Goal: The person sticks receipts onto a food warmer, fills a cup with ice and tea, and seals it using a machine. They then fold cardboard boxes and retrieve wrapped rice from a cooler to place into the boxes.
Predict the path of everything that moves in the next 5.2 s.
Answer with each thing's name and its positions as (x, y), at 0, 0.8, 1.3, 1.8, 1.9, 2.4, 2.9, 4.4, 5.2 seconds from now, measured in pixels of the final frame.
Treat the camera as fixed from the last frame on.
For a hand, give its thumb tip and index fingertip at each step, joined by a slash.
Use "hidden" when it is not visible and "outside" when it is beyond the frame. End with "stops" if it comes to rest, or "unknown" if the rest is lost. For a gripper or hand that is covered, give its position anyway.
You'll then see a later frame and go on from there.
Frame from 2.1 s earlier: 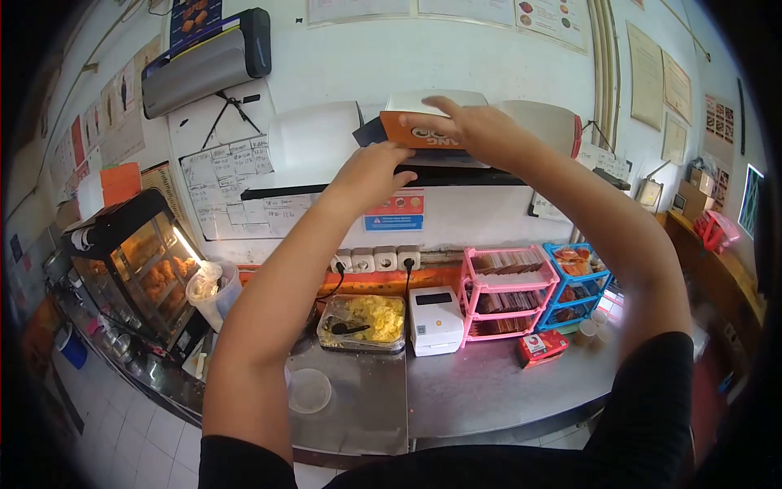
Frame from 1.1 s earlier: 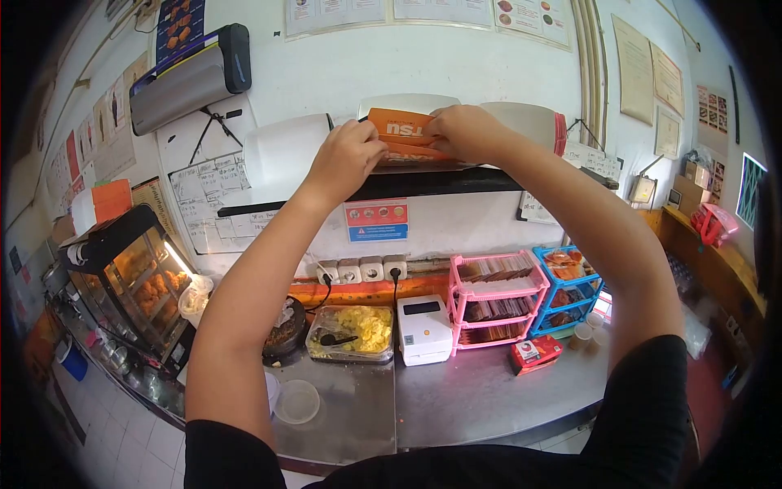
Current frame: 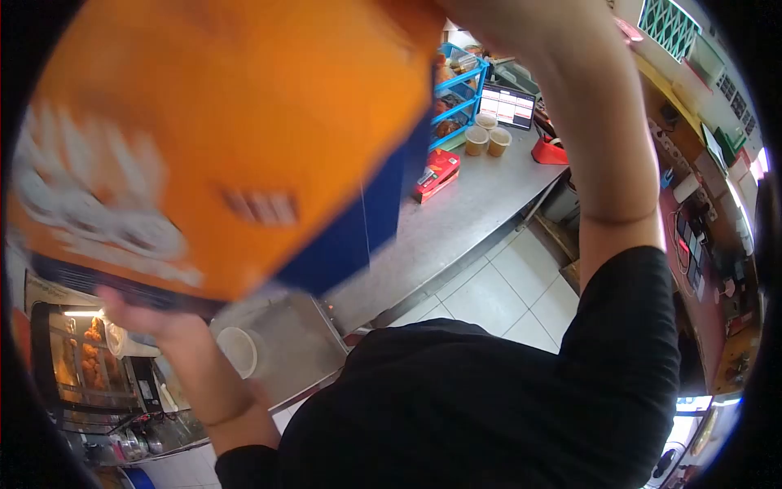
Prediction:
orange and navy cardboard box: (220, 159) (318, 282) (334, 281) (334, 281) (334, 281) (334, 281) (334, 281) (334, 281) hidden
orange and navy cardboard box: hidden (357, 240) (374, 255) (374, 255) (374, 255) (374, 255) (374, 255) (374, 255) hidden
orange and navy cardboard box: hidden (399, 247) (383, 224) (396, 227) (396, 227) (396, 227) (396, 227) hidden hidden
crumpled clear plastic: hidden (173, 276) (173, 276) (173, 276) (171, 279) (137, 276) (112, 314) hidden hidden
left hand: (121, 296)/(132, 240) (284, 296)/(306, 283) (295, 288)/(298, 279) (262, 435)/(269, 434) (249, 452)/(259, 454) (214, 465)/(222, 467) (169, 444)/(173, 441) (141, 485)/(137, 479) unknown
right hand: outside (365, 227)/(355, 212) (351, 234)/(344, 208) (178, 314)/(180, 305) (171, 308)/(173, 297) (137, 290)/(137, 280) (91, 332)/(92, 329) (121, 461)/(127, 470) unknown

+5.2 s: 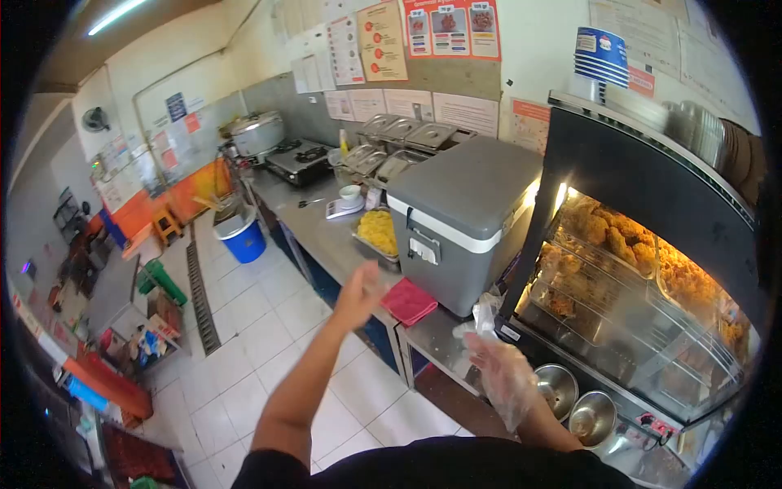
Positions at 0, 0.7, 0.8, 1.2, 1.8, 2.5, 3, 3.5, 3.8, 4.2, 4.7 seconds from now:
grey cooler lid: (467, 183) (451, 158) (465, 143) (560, 175) (508, 153) hidden hidden hidden hidden hidden hidden
rice in red-printed wrapper: hidden hidden hidden hidden (407, 167) outside hidden hidden hidden hidden hidden
left hand: (388, 288)/(374, 263) (407, 166)/(401, 127) (425, 139)/(421, 96) (491, 111)/(523, 78) (442, 97)/(451, 83) (416, 266)/(463, 265) unknown
right hand: (496, 344)/(476, 340) (397, 225)/(395, 218) (387, 204)/(387, 194) (447, 170)/(453, 161) (401, 179)/(418, 158) outside unknown

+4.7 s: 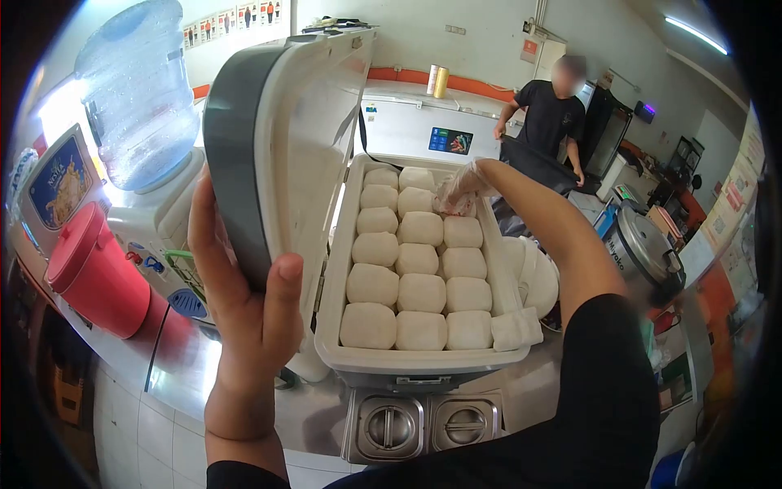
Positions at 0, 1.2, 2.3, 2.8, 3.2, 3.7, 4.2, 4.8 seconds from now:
grey cooler lid: (287, 153) (427, 164) outside hidden hidden hidden hidden hidden
rice in red-printed wrapper: (452, 198) (460, 248) outside hidden hidden hidden hidden hidden
left hand: (283, 257)/(202, 175) (438, 290)/(426, 214) unknown
right hand: (446, 209)/(439, 206) (469, 265)/(454, 258) outside unknown

